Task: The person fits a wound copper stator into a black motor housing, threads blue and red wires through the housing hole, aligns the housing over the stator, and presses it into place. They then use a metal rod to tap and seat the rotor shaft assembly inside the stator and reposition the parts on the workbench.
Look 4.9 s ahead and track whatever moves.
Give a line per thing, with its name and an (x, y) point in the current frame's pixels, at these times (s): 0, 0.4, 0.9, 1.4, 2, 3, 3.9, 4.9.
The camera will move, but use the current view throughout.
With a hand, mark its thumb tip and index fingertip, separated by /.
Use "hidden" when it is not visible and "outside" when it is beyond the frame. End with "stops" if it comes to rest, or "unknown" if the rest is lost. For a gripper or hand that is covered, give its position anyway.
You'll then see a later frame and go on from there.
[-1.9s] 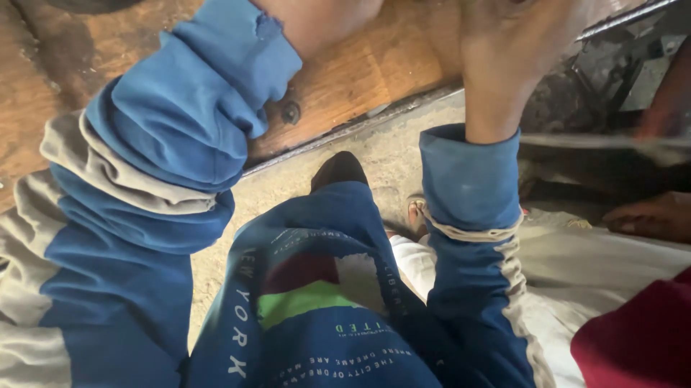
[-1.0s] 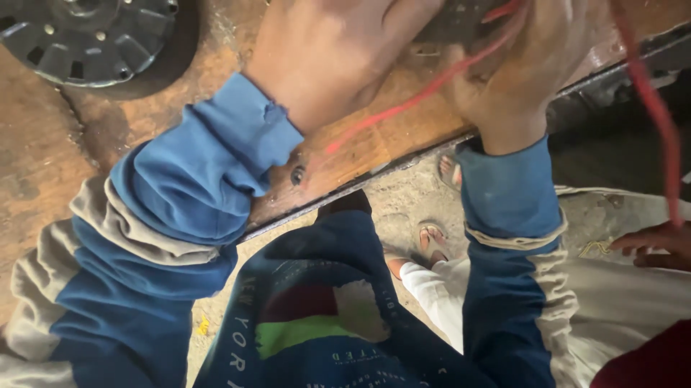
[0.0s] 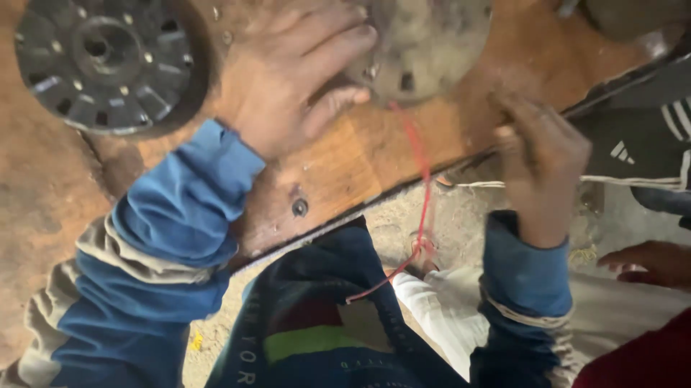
dusty black motor housing: (416, 38) (389, 18) (387, 5) (399, 21) (398, 1) outside outside (447, 94)
left hand: (364, 100)/(361, 36) outside outside outside outside (373, 81)/(379, 101) (313, 44)/outside (363, 107)/outside
right hand: (499, 120)/(500, 95) outside outside (493, 8)/outside (482, 2)/outside (424, 5)/outside (453, 0)/outside (511, 26)/outside

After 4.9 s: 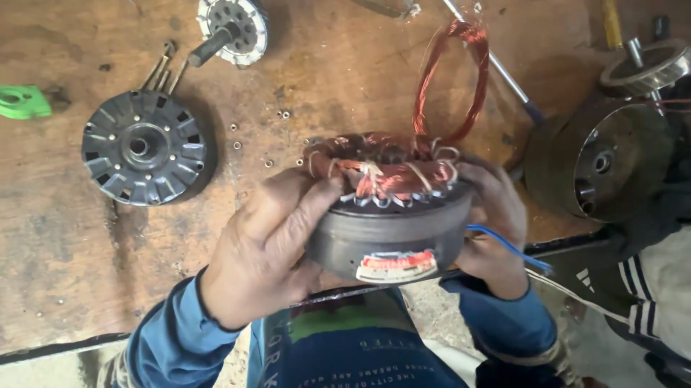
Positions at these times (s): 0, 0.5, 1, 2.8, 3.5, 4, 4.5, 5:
dusty black motor housing: (389, 248) (406, 246) (408, 172) (409, 227) hidden hidden hidden (408, 231)
copper-wound stator with red and blue wires: (387, 181) (411, 151) (427, 124) (406, 234) (406, 234) (406, 234) (406, 234) (404, 212)
rotor with steel shaft: (231, 30) (231, 30) (231, 30) (225, 35) (436, 199) (412, 204) (391, 208) (405, 212)
left hand: (320, 254)/(337, 183) (317, 198)/(337, 201) (319, 157)/(319, 184) (195, 30)/(183, 21) (441, 186)/(420, 173) (459, 233)/(485, 216) (335, 230)/(328, 195) (372, 247)/(341, 181)
right hand: (434, 219)/(465, 156) (438, 195)/(472, 163) (433, 189)/(472, 161) (579, 234)/(587, 200) (447, 260)/(459, 149) (467, 259)/(497, 218) (467, 225)/(492, 202) (434, 215)/(455, 196)

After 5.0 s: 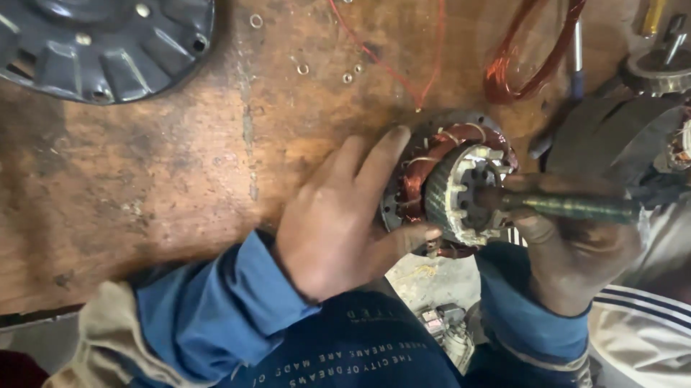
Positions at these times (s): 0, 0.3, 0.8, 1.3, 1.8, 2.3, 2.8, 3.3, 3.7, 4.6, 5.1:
dusty black motor housing: (416, 194) (417, 190) (417, 186) (411, 183) (382, 154) (393, 160) (391, 158) (385, 156) (371, 158) (357, 154) (352, 153)
copper-wound stator with red and blue wires: (448, 185) (447, 183) (448, 182) (448, 179) (440, 165) (437, 169) (442, 168) (434, 165) (424, 165) (410, 161) (409, 161)
rotor with steel shaft: (475, 196) (465, 200) (464, 197) (463, 195) (472, 169) (452, 180) (462, 177) (454, 171) (448, 175) (459, 174) (457, 171)
left hand: (429, 241)/(398, 135) (434, 249)/(399, 131) (438, 248)/(407, 142) (431, 252)/(400, 139) (422, 225)/(355, 121) (435, 233)/(354, 113) (433, 225)/(359, 112) (429, 221)/(359, 113) (418, 213)/(358, 113) (409, 188)/(375, 106) (408, 187)/(369, 102)
right hand: (520, 212)/(545, 190) (509, 219)/(541, 190) (502, 216)/(543, 185) (494, 214)/(522, 186) (518, 180)/(576, 177) (455, 199)/(502, 178) (459, 189)/(495, 168) (455, 187)/(484, 163) (499, 199)/(520, 168) (494, 196)/(510, 146) (491, 183)/(507, 155)

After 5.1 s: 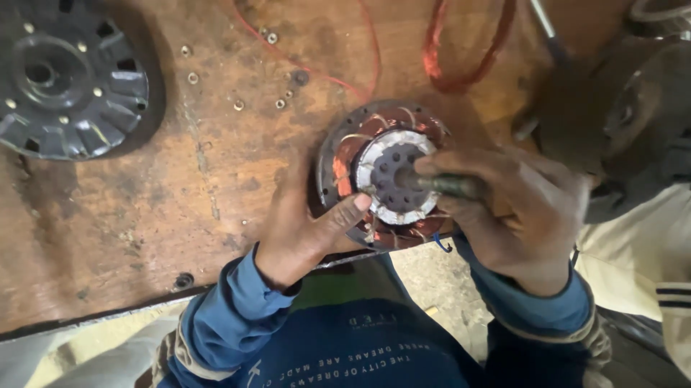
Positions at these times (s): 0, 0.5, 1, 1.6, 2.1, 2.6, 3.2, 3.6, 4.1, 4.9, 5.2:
dusty black motor housing: (351, 176) (355, 185) (353, 182) (335, 125) (416, 166) (437, 179) (420, 181) (463, 176) (434, 168) (464, 179) (433, 183)
copper-wound stator with red and blue wires: (389, 176) (402, 184) (400, 182) (389, 143) (443, 189) (458, 201) (457, 197) (471, 202) (461, 190) (477, 203) (471, 201)
rotor with steel shaft: (399, 178) (411, 184) (411, 186) (414, 162) hidden hidden hidden hidden hidden hidden hidden
left hand: (369, 199)/(336, 130) (386, 208)/(344, 132) (376, 208)/(345, 135) (387, 201)/(310, 108) (421, 232)/(394, 155) (406, 171)/(394, 110) (396, 180)/(381, 125) (451, 218)/(417, 111) (452, 251)/(403, 131) (476, 255)/(417, 127) (440, 274)/(401, 143)
right hand: (437, 185)/(444, 156) (449, 200)/(478, 173) (457, 209)/(464, 175) (484, 204)/(499, 183) (445, 221)/(460, 192) (425, 224)/(442, 202) (420, 229)/(443, 200) (422, 231)/(445, 212) (422, 220)/(445, 190) (419, 225)/(441, 199) (422, 224)/(445, 199)

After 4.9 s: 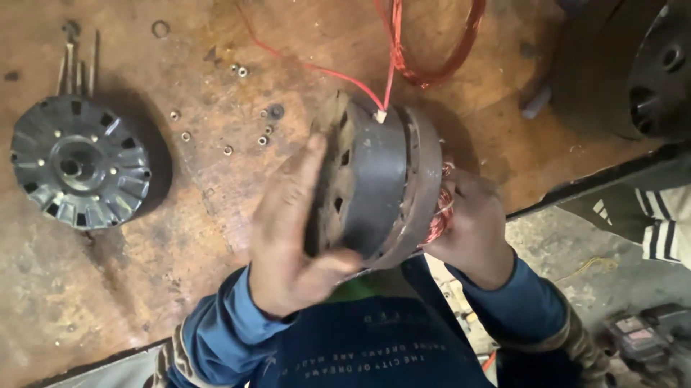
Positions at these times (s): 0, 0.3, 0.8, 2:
dusty black motor housing: (360, 183) (359, 181) (355, 174) (321, 180)
copper-wound stator with red and blue wires: (424, 194) (427, 192) (420, 190) (374, 183)
left hand: (358, 263)/(316, 137) (388, 273)/(302, 157) (363, 261)/(299, 163) (347, 278)/(258, 154)

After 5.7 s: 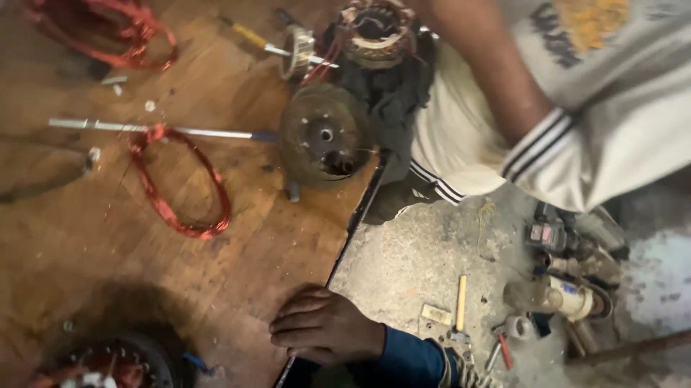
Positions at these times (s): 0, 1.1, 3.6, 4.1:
right hand: (290, 351)/(277, 341) (273, 355)/(239, 347) (229, 248)/(221, 256) (266, 372)/(245, 363)

